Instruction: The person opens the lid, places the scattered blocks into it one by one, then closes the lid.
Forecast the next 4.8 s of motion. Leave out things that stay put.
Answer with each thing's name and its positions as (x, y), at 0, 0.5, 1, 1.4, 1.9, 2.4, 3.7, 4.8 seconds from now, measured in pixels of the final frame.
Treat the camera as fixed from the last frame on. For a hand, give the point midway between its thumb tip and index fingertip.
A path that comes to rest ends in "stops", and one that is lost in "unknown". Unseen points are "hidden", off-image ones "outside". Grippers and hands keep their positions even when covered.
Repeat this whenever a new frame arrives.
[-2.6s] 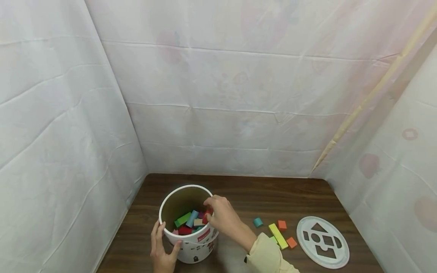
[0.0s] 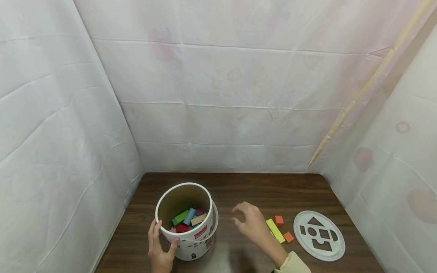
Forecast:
right hand: (232, 219) (239, 222) (244, 223) (249, 226) (255, 230) (258, 233) (266, 239) (267, 243)

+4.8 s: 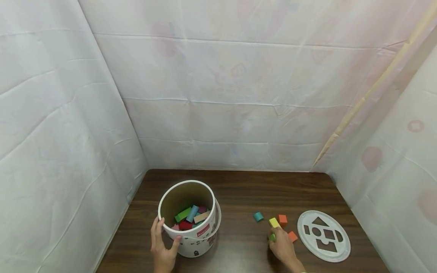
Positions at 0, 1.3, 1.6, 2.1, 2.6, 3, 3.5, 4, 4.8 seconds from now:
light green cube: (272, 237) (269, 239) (267, 235) (265, 230) (262, 223) (259, 218) (253, 213) (242, 206) (225, 204)
right hand: (270, 243) (267, 240) (266, 237) (262, 232) (258, 224) (255, 220) (247, 216) (237, 209) (218, 206)

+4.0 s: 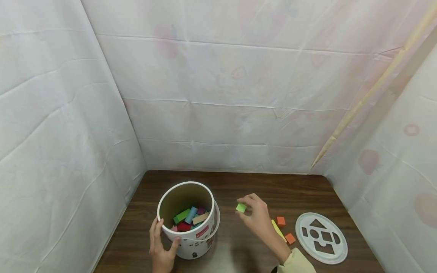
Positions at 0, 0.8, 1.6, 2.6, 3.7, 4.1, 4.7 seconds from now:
light green cube: (241, 208) (224, 205) (207, 206) (181, 223) stops
right hand: (236, 210) (217, 207) (200, 208) (208, 208) (235, 212) (242, 214) (251, 217)

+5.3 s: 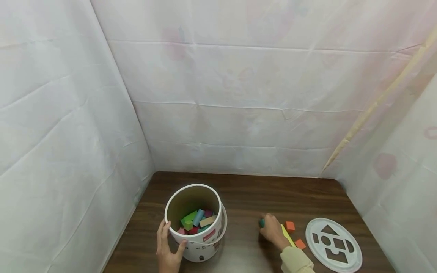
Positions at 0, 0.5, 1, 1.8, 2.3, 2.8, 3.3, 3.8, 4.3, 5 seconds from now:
teal block: (263, 223) (263, 229) (261, 227) (252, 218) (246, 215) (242, 212) (233, 212) (223, 210) (211, 212) hidden
right hand: (262, 225) (266, 235) (260, 231) (250, 219) (242, 217) (238, 215) (228, 214) (217, 213) (204, 214) (201, 218)

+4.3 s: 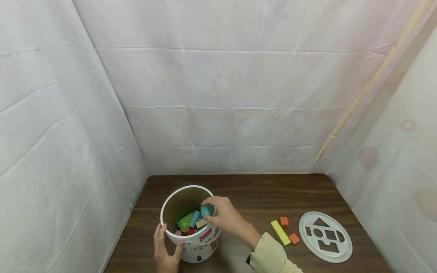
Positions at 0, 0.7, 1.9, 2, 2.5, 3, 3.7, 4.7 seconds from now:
right hand: (200, 214) (197, 218) (199, 221) (201, 221) (224, 217) (242, 220) (263, 225) (279, 239)

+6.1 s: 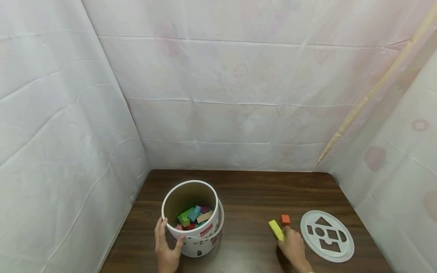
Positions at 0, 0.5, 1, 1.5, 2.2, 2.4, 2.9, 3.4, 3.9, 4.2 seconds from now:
long yellow block: (277, 231) (276, 226) (276, 220) (273, 216) (263, 206) (261, 204) (248, 197) (229, 198) (213, 205) (208, 212)
right hand: (283, 241) (282, 233) (281, 225) (278, 218) (270, 208) (268, 206) (254, 198) (235, 199) (218, 203) (210, 207)

